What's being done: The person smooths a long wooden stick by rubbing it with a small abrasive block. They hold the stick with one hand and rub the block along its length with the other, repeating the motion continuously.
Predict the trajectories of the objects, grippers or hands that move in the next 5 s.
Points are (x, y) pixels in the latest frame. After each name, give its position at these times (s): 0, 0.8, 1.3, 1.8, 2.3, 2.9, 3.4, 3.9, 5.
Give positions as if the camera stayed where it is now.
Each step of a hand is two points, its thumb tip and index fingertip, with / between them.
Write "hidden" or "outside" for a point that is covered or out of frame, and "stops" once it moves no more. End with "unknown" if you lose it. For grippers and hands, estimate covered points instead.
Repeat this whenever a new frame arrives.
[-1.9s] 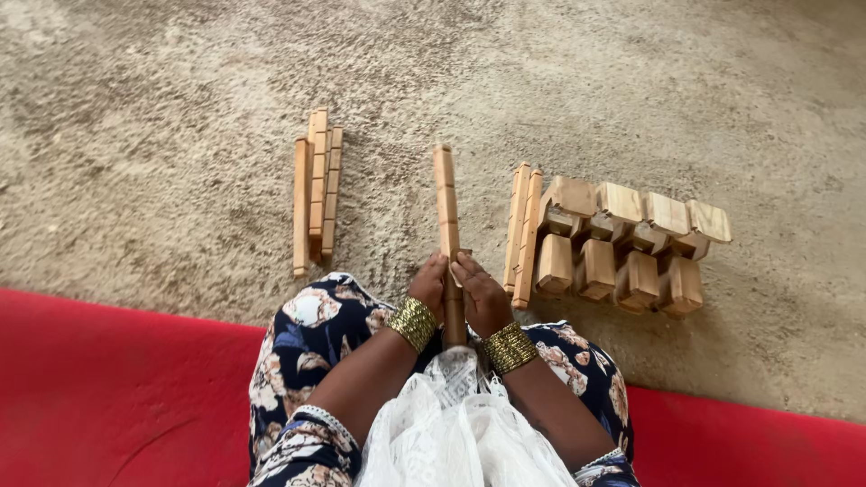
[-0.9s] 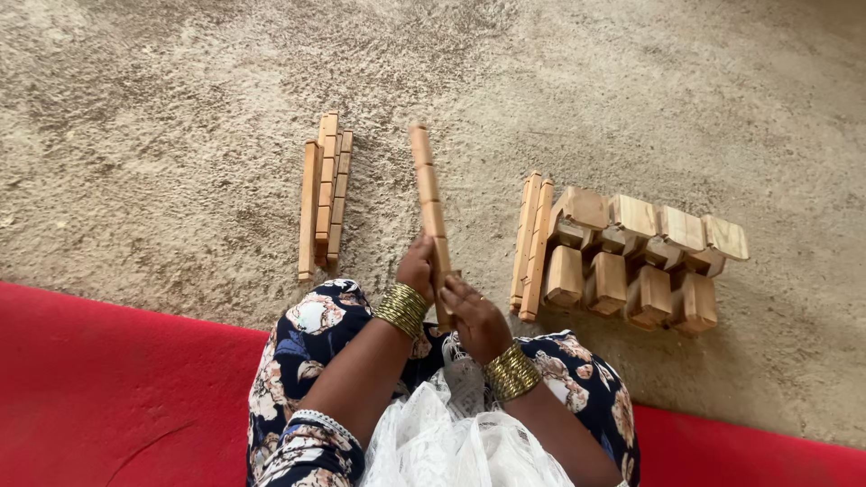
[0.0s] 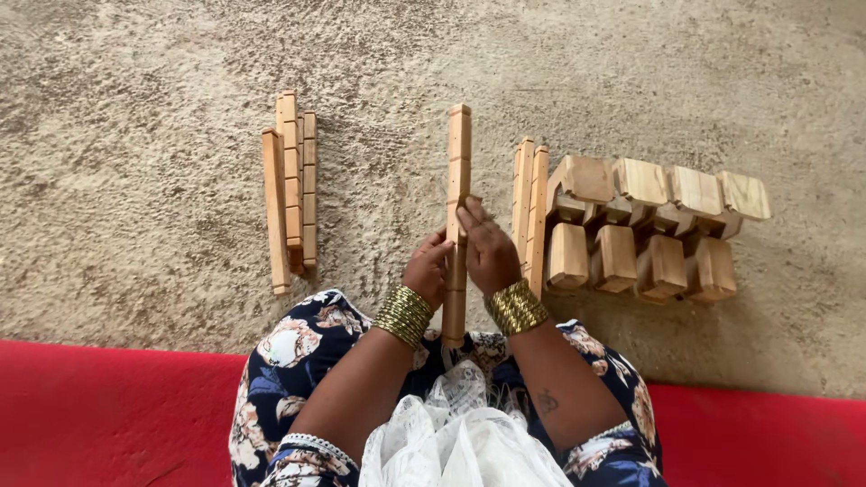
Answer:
long grooved wooden stick: (457, 223) (442, 213) (477, 230) (471, 240) (450, 226) (463, 231) (483, 245) (464, 230) (433, 215)
small brown abrasive pad: (471, 204) (451, 242) (489, 212) (491, 205) (454, 236) (473, 219) (499, 211) (471, 228) (451, 251)
left hand: (449, 240)/(458, 226) (433, 220)/(437, 205) (468, 245)/(471, 220) (462, 247)/(470, 235) (439, 228)/(444, 210) (454, 230)/(460, 217) (476, 241)/(481, 227) (454, 232)/(461, 212) (423, 218)/(423, 194)
right hand: (468, 230)/(461, 212) (459, 267)/(446, 260) (496, 239)/(485, 219) (492, 225)/(484, 206) (459, 266)/(448, 248) (487, 245)/(469, 229) (502, 227)/(491, 205) (480, 254)/(464, 239) (470, 274)/(442, 260)

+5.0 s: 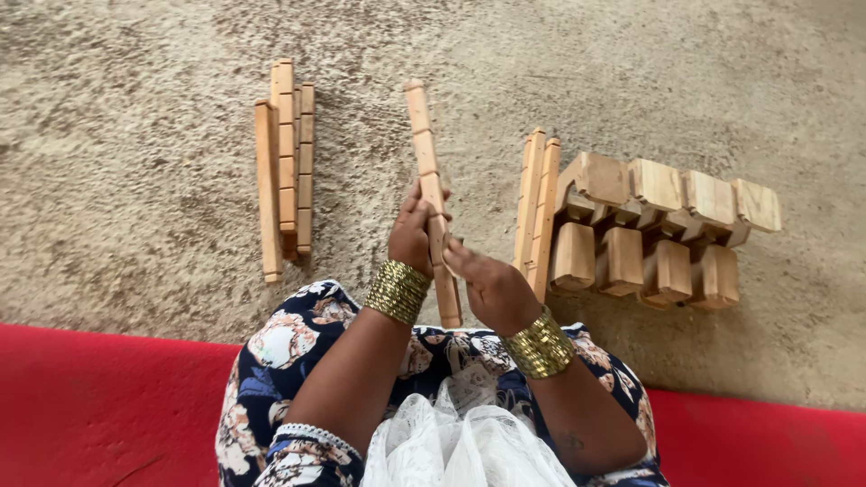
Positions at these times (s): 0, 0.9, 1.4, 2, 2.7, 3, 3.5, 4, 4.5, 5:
long grooved wooden stick: (433, 203) (435, 201) (420, 201) (414, 190) (437, 209) (395, 191) (428, 203) (431, 205) (408, 188) (455, 209)
small brown abrasive pad: (452, 243) (459, 249) (456, 274) (455, 268) (458, 252) (445, 265) (454, 252) (457, 253) (450, 262) (465, 230)
left hand: (423, 205)/(423, 180) (428, 201)/(422, 177) (411, 201)/(417, 182) (404, 198)/(405, 180) (423, 211)/(435, 194) (380, 189)/(397, 178) (417, 204)/(423, 192) (419, 206)/(436, 201) (396, 198)/(406, 191) (447, 209)/(461, 217)
right hand: (470, 268)/(442, 252) (481, 268)/(452, 261) (481, 301)/(452, 282) (479, 294)/(450, 274) (471, 279)/(450, 259) (467, 296)/(443, 275) (470, 280)/(449, 259) (468, 277)/(450, 260) (468, 288)/(448, 274) (471, 246)/(458, 236)

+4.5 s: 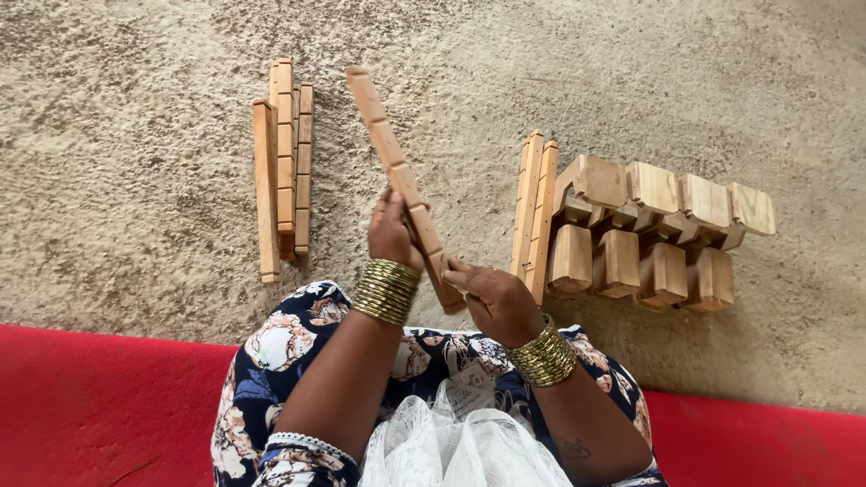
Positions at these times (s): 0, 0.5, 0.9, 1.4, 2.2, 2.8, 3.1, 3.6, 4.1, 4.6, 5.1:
long grooved wooden stick: (406, 189) (453, 210) (420, 199) (454, 203) (447, 194) (451, 206) (441, 203) (466, 212) (453, 209) (454, 212) (479, 220)
small brown abrasive pad: (448, 264) (463, 232) (446, 253) (468, 218) (463, 235) (464, 230) (459, 243) (479, 218) (467, 232) (462, 241) (484, 205)
left hand: (394, 199)/(404, 192) (445, 210)/(459, 218) (409, 200)/(422, 199) (446, 206)/(458, 200) (448, 201)/(454, 202) (453, 207)/(458, 199) (433, 204)/(455, 206) (456, 216)/(459, 204) (442, 214)/(461, 215) (440, 210)/(459, 211) (467, 213)/(481, 223)
right hand: (466, 290)/(446, 275) (469, 248)/(456, 238) (455, 272)/(442, 266) (477, 250)/(462, 230) (473, 263)/(458, 240) (469, 254)/(463, 234) (461, 266)/(449, 249) (473, 244)/(468, 222) (460, 255)/(455, 244) (471, 269)/(458, 254) (485, 226)/(473, 217)

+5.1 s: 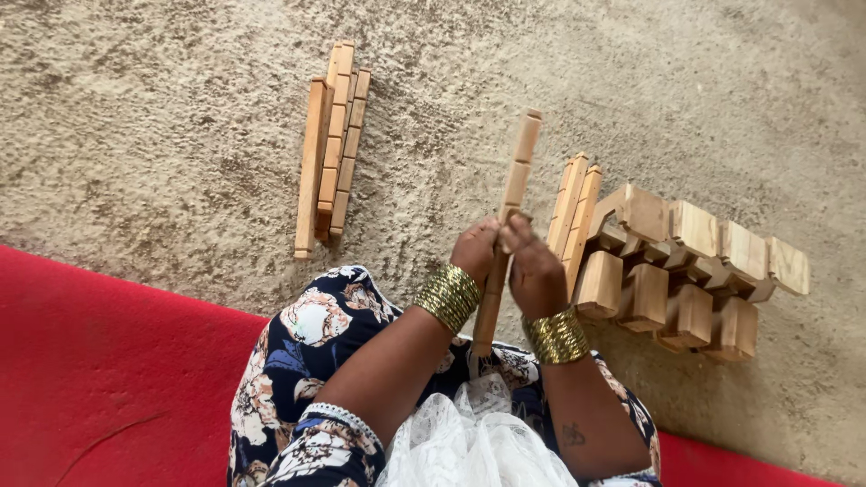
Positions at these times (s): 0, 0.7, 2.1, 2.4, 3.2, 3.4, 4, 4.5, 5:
long grooved wooden stick: (506, 231) (504, 235) (503, 233) (497, 229) (495, 221) (495, 219) (487, 219) (451, 189) (469, 208)
small brown abrasive pad: (516, 218) (514, 227) (530, 214) (512, 219) (511, 222) (507, 220) (530, 209) (473, 259) (483, 254)
left hand: (495, 222)/(507, 235) (494, 228)/(506, 229) (494, 240)/(502, 223) (485, 239)/(494, 226) (483, 235)/(490, 213) (482, 234)/(488, 212) (475, 227)/(482, 210) (435, 196)/(438, 179) (462, 217)/(474, 207)
right hand: (513, 238)/(503, 228) (518, 248)/(504, 236) (526, 243)/(516, 221) (508, 243)/(499, 230) (512, 245)/(511, 217) (500, 245)/(497, 223) (533, 235)/(528, 214) (476, 294)/(464, 274) (480, 270)/(471, 257)

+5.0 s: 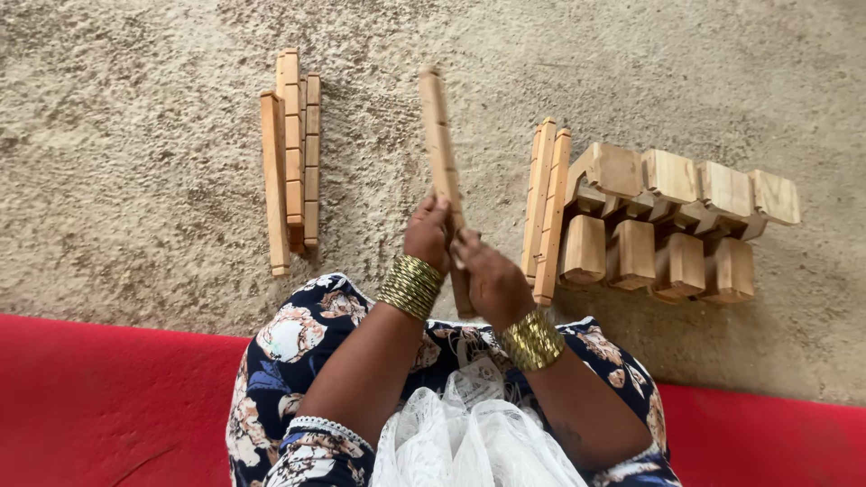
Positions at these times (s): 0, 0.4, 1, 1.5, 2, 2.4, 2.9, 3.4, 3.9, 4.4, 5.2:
long grooved wooden stick: (448, 193) (417, 189) (445, 189) (444, 188) (453, 187) (435, 182) (461, 190) (449, 189) (439, 188) (455, 194) (434, 188)
small brown abrasive pad: (467, 238) (489, 252) (468, 245) (484, 242) (470, 235) (468, 241) (478, 229) (471, 233) (463, 242) (476, 228) (464, 245)
left hand: (442, 204)/(453, 192) (409, 192)/(420, 179) (448, 197)/(446, 178) (447, 191)/(453, 178) (445, 194)/(453, 178) (427, 190)/(433, 173) (452, 198)/(460, 182) (441, 197)/(447, 183) (432, 193)/(442, 178) (445, 200)/(455, 187) (428, 191)/(426, 173)
right hand: (467, 255)/(455, 243) (500, 250)/(492, 227) (466, 267)/(466, 256) (485, 249)/(478, 241) (483, 256)/(465, 237) (476, 259)/(470, 260) (497, 245)/(474, 223) (486, 252)/(468, 231) (463, 256)/(452, 247) (468, 241)/(463, 229) (471, 270)/(465, 258)

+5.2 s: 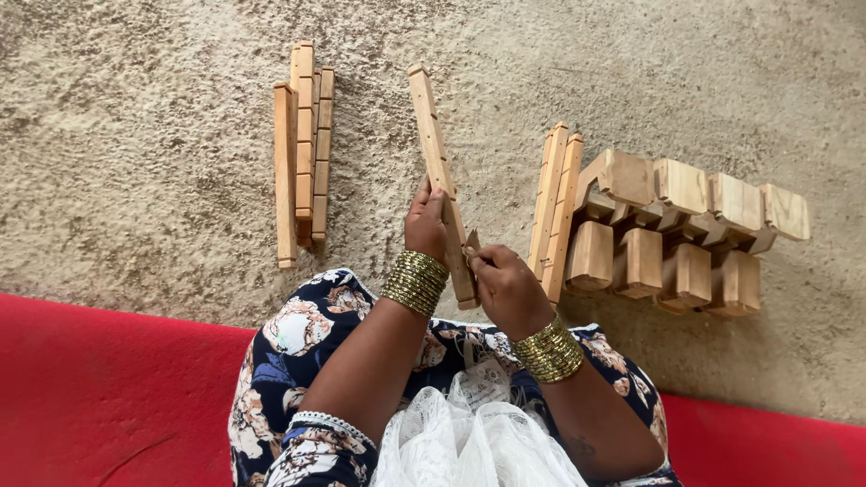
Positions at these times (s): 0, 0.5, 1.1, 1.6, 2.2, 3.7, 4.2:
long grooved wooden stick: (442, 188) (477, 198) (468, 192) (439, 183) (427, 192) (451, 198) (482, 208)
small brown abrasive pad: (471, 246) (492, 216) (486, 202) (470, 238) (461, 252) (479, 242) (501, 220)
left hand: (436, 191)/(434, 173) (474, 204)/(475, 184) (461, 200)/(465, 185) (433, 193)/(434, 181) (414, 189)/(446, 195) (438, 194)/(459, 195) (467, 210)/(487, 214)
right hand: (476, 271)/(471, 259) (485, 238)/(480, 231) (489, 234)/(478, 224) (468, 257)/(459, 250) (473, 282)/(457, 271) (480, 257)/(462, 255) (493, 240)/(482, 227)

